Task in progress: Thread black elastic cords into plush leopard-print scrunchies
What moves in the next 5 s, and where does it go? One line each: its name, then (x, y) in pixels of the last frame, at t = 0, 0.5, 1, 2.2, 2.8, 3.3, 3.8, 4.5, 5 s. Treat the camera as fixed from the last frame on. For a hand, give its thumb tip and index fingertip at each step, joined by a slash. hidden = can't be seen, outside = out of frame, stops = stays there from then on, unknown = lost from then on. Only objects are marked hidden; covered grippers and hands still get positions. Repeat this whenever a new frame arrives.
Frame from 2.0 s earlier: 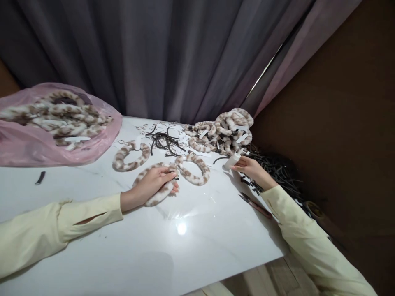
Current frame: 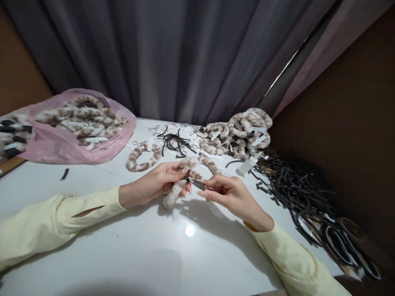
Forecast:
plush leopard-print scrunchie: (178, 183) (177, 182) (177, 183) (176, 184) (172, 187) (171, 179) (172, 178) (171, 180) (168, 177)
pink-handled thread snips: (207, 188) (205, 189) (207, 187) (204, 189) (199, 191) (196, 190) (198, 188) (195, 190) (191, 183)
left hand: (190, 171)/(191, 176) (191, 171)/(193, 169) (191, 171)/(194, 168) (193, 173)/(194, 173) (192, 174)/(189, 176) (189, 172)/(182, 178) (189, 169)/(184, 181) (187, 170)/(182, 187) (186, 166)/(177, 182)
right hand: (201, 193)/(206, 193) (199, 192)/(204, 196) (203, 192)/(204, 193) (201, 192)/(203, 192) (201, 193)/(197, 191) (192, 190)/(192, 193) (195, 190)/(195, 192) (192, 191)/(191, 190) (187, 184)/(187, 185)

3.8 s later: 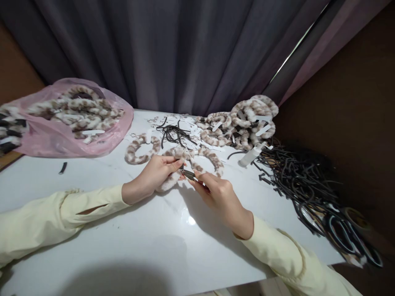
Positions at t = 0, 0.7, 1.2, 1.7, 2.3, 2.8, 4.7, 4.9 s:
pink-handled thread snips: (197, 180) (195, 181) (191, 174) (195, 176) (192, 174) (198, 174) (195, 175) (193, 175)
right hand: (194, 182)/(195, 184) (191, 183)/(190, 182) (187, 176)/(187, 177) (189, 177)/(196, 187) (187, 175)/(191, 183) (191, 175)/(198, 183) (189, 177)/(195, 183) (187, 176)/(191, 180)

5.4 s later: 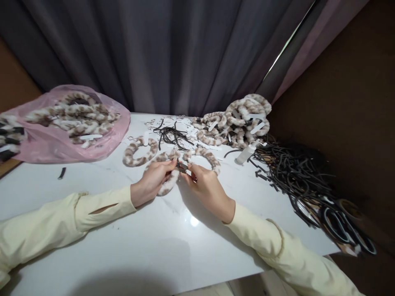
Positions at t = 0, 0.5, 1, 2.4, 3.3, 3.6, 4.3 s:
plush leopard-print scrunchie: (165, 173) (165, 172) (165, 173) (166, 175) (167, 188) stops
pink-handled thread snips: (190, 173) (191, 173) (190, 173) (240, 203) stops
left hand: (180, 158)/(179, 166) (179, 160)/(177, 168) (180, 160)/(178, 170) (183, 191)/(178, 198) (164, 203)/(172, 203) (162, 198)/(167, 202) (163, 197)/(166, 201)
right hand: (184, 174)/(187, 177) (186, 176)/(192, 181) (184, 176)/(188, 178) (236, 203)/(231, 188) (182, 202)/(175, 198) (180, 201)/(173, 192) (180, 203)/(176, 198)

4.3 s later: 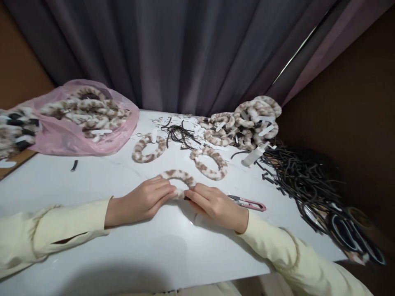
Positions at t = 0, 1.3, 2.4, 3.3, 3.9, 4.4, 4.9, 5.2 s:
plush leopard-print scrunchie: (177, 186) (174, 195) (181, 194) (182, 193) (171, 194) (176, 192) (175, 198) (175, 195)
left hand: (173, 194)/(175, 199) (170, 213)/(182, 208) (170, 205)/(188, 202) (171, 199)/(187, 196) (167, 213)/(190, 205) (174, 203)/(190, 192) (186, 184)/(182, 213) (180, 198)/(183, 198)
right hand: (190, 201)/(184, 197) (181, 212)/(183, 206) (188, 205)/(193, 214) (186, 204)/(185, 199) (183, 210)/(182, 215) (188, 198)/(188, 208) (188, 197)/(190, 208) (187, 200)/(192, 211)

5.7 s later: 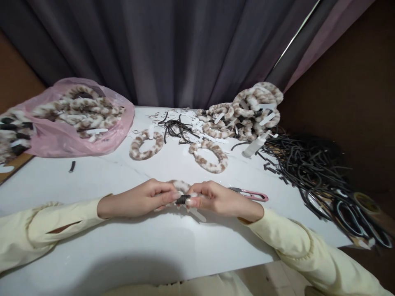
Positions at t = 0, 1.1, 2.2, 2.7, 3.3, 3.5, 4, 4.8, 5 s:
plush leopard-print scrunchie: (176, 194) (172, 196) (170, 202) (183, 202) (186, 201) stops
pink-handled thread snips: (249, 195) (249, 195) (249, 195) (248, 195) (251, 200) (230, 211) (224, 207) (221, 205) (219, 205)
left hand: (179, 195)/(168, 209) (179, 193)/(173, 195) (178, 191)/(180, 205) (202, 176)/(202, 189) (204, 181)/(211, 192) (205, 181)/(210, 191) stops
right hand: (183, 204)/(188, 210) (191, 189)/(184, 185) (187, 192)/(181, 188) (242, 194)/(238, 182) (249, 195)/(244, 197) (221, 211)/(222, 209) (217, 207)/(214, 202) (214, 205)/(211, 204) (213, 204)/(210, 203)

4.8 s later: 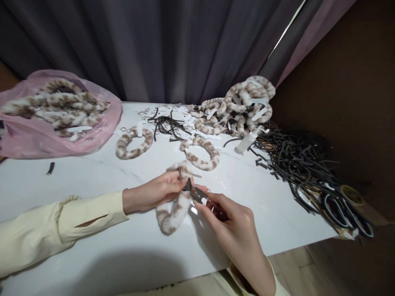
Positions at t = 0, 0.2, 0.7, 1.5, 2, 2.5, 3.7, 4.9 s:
plush leopard-print scrunchie: (174, 199) (174, 198) (175, 195) (175, 195) (175, 195) (175, 195) (174, 193) (177, 151)
pink-handled thread snips: (209, 204) (206, 204) (205, 198) (210, 202) (208, 201) (207, 198) (207, 201) (216, 198)
left hand: (195, 182)/(201, 185) (194, 182)/(199, 187) (192, 172)/(198, 177) (190, 176)/(195, 181) (192, 176)/(198, 180) (192, 177)/(198, 179) (186, 178)/(196, 175) (174, 157)/(176, 159)
right hand: (202, 204)/(200, 203) (201, 203)/(198, 202) (198, 197)/(199, 201) (202, 202)/(202, 201) (202, 200)/(202, 200) (199, 197)/(199, 200) (201, 200)/(200, 201) (210, 194)/(208, 195)

